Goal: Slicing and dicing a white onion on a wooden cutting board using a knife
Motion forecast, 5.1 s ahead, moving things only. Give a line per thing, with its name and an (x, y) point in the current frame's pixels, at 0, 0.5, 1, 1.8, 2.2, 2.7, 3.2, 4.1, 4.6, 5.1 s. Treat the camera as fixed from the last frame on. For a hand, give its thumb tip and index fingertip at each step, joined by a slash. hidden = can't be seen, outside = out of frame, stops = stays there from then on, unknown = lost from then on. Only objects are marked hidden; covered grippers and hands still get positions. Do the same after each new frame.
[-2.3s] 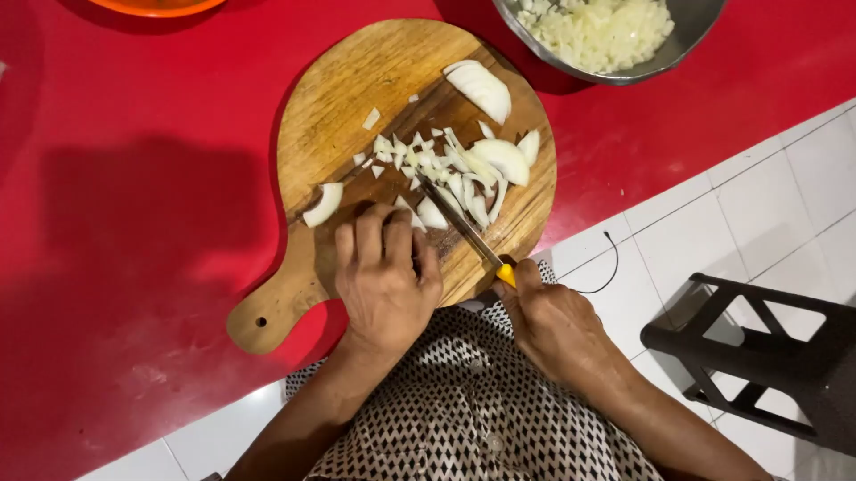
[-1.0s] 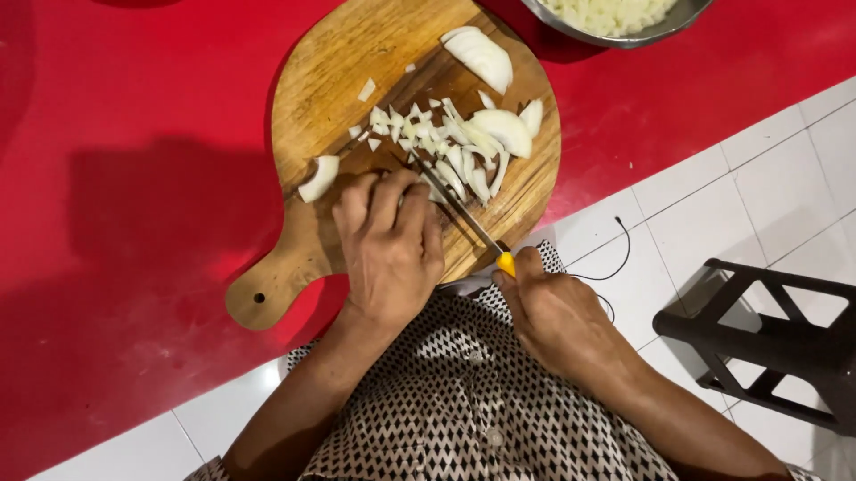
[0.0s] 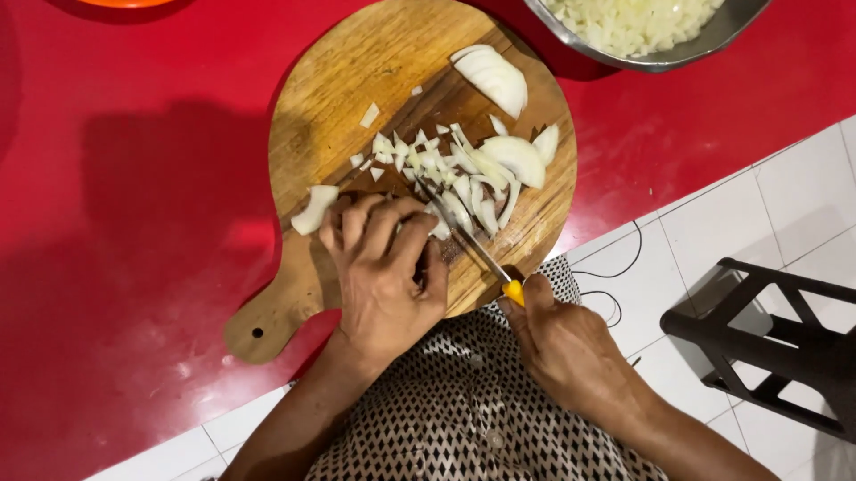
yellow-handled knife: (476, 246) (470, 254) (471, 250) (461, 252) (447, 262) (432, 269) (424, 256) (419, 250) (421, 253) (431, 257)
curved white onion wedge: (316, 210) (316, 210) (316, 210) (373, 244) (388, 246) (389, 250) (383, 248) (383, 244) (381, 249) (361, 243)
left hand: (438, 243)/(430, 222) (440, 233)/(434, 226) (441, 233)/(434, 226) (361, 247)/(383, 227) (381, 253)/(382, 247) (391, 254)/(383, 245) (400, 263)/(382, 242) (381, 272)/(375, 252) (392, 254)/(378, 247) (369, 258)/(360, 235)
right hand: (503, 307)/(516, 302) (499, 320)/(516, 311) (498, 315)/(516, 311) (495, 309)/(511, 306) (485, 326)/(490, 309) (459, 332)/(475, 320) (454, 316)/(467, 306) (443, 311)/(460, 308) (444, 312)/(456, 315) (461, 315)/(486, 304)

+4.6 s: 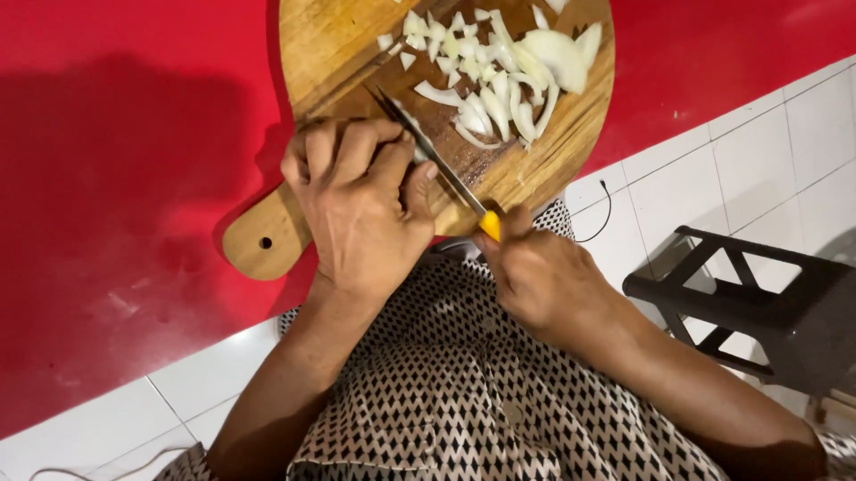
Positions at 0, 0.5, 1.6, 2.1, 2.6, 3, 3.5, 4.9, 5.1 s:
yellow-handled knife: (451, 178) (459, 188) (469, 180) (454, 184) (468, 185) (467, 196) (474, 179) (499, 181) (499, 203)
curved white onion wedge: (417, 150) (394, 141) (429, 135) (416, 135) (403, 136) (420, 135) (413, 142) hidden hidden
left hand: (429, 157)/(411, 152) (401, 163)/(394, 130) (410, 161)/(421, 143) (419, 155)/(422, 161) (388, 153)/(399, 153) (396, 162)/(417, 140) (395, 156)/(412, 152) (379, 110)/(381, 92) (418, 87)/(446, 74)
right hand: (479, 241)/(487, 251) (495, 249)/(517, 243) (510, 227)/(525, 228) (522, 266)/(533, 259) (518, 252)/(522, 248) (509, 258)/(522, 254) (516, 237)/(528, 240) (538, 240)/(562, 242) (546, 260)/(543, 247)

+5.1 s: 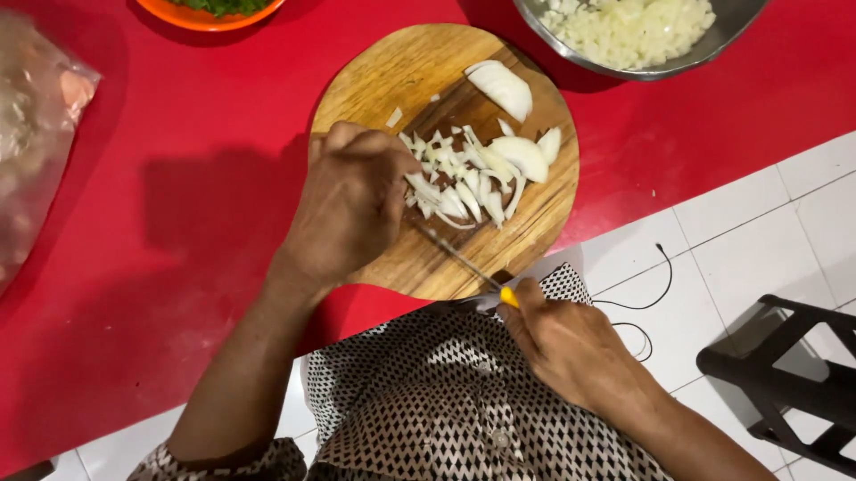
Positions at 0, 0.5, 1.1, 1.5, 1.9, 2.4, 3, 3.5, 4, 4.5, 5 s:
yellow-handled knife: (469, 265) (451, 274) (471, 233) (474, 258) (460, 247) (462, 253) (455, 261) (435, 250) (446, 270) (493, 214) (461, 279)
left hand: (394, 183)/(413, 174) (389, 196)/(409, 190) (400, 258)/(401, 249) (415, 251)/(411, 242) (415, 241)/(414, 236) (406, 251)/(412, 235) (394, 255)/(402, 250) (405, 252)/(395, 257) (402, 245)/(399, 253) (405, 180)/(418, 177) (374, 145)/(371, 141)
right hand: (506, 315)/(508, 302) (484, 311)/(494, 299) (503, 283)/(524, 279) (510, 318)/(523, 308) (497, 302)/(505, 300) (498, 310)/(504, 301) (491, 317)/(500, 303) (466, 304)/(479, 310) (480, 321)/(490, 316) (524, 268)/(531, 268) (507, 325)/(507, 316)

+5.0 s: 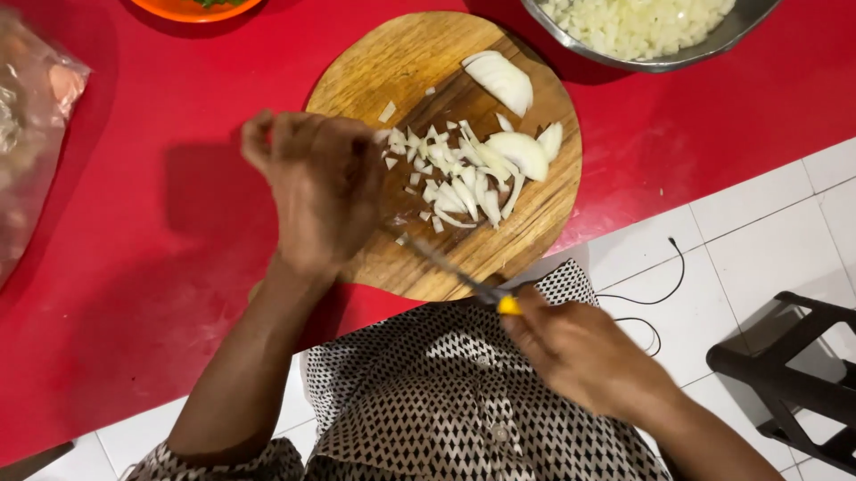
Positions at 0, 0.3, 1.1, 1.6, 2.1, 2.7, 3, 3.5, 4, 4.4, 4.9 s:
yellow-handled knife: (464, 278) (479, 234) (466, 267) (465, 263) (457, 265) (490, 217) (513, 214) (514, 238) (508, 239) (491, 262) (502, 253)
small bunch of onion strips: hidden hidden hidden hidden hidden (456, 189) (456, 189) (443, 190) (414, 198) (419, 204) (446, 232)
left hand: (373, 145)/(370, 142) (395, 237)/(406, 238) (423, 260)/(420, 247) (422, 265)/(413, 257) (410, 263)/(418, 267) (403, 220)/(417, 206) (420, 160)/(417, 164) (438, 197)/(433, 178) (406, 205)/(405, 197) (415, 192)/(411, 196) (436, 245)/(441, 238)
right hand: (509, 326)/(510, 316) (508, 284)/(518, 283) (496, 323)/(506, 321) (493, 322)/(508, 318) (485, 321)/(501, 314) (513, 276)/(528, 272) (538, 273)/(561, 273) (547, 302)/(567, 288) (542, 295)/(555, 285) (525, 317)/(536, 318) (529, 311)/(545, 307)

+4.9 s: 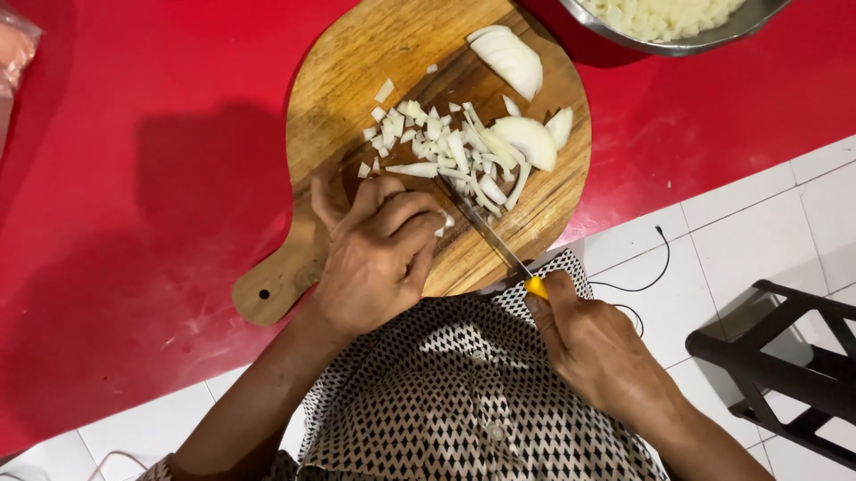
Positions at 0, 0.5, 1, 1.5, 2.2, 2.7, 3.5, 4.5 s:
yellow-handled knife: (500, 246) (487, 259) (488, 249) (471, 235) (459, 237) (467, 249) (531, 183) (520, 231)
left hand: (434, 237)/(440, 230) (448, 225)/(446, 227) (442, 245)/(450, 240) (448, 253)/(454, 234) (444, 247)/(445, 246) (440, 239)/(439, 247) (519, 282)/(526, 286) (444, 249)/(465, 247)
right hand: (528, 306)/(544, 302) (514, 327)/(528, 319) (513, 313)/(526, 311) (493, 292)/(502, 290) (484, 295)/(497, 290) (499, 301)/(512, 285) (572, 233)/(593, 230) (556, 292)/(568, 277)

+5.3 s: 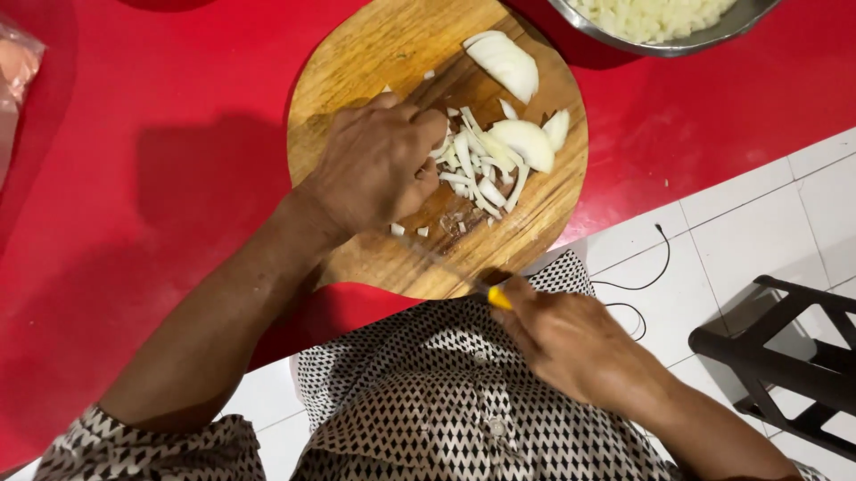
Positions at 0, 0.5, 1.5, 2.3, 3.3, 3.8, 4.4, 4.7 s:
yellow-handled knife: (455, 270) (480, 249) (493, 227) (486, 219) (482, 216) (463, 228) (465, 239) (471, 241)
left hand: (425, 176)/(420, 159) (426, 152)/(427, 167) (423, 199)/(430, 189) (440, 212)/(437, 206) (430, 214)/(430, 214) (427, 212)/(430, 215) (408, 209)/(416, 220) (409, 209)/(414, 215)
right hand: (501, 315)/(492, 280) (515, 301)/(527, 291) (525, 278)/(536, 273) (519, 279)/(528, 275) (514, 274)/(527, 263) (497, 285)/(505, 276) (527, 307)/(478, 274) (510, 289)/(519, 279)

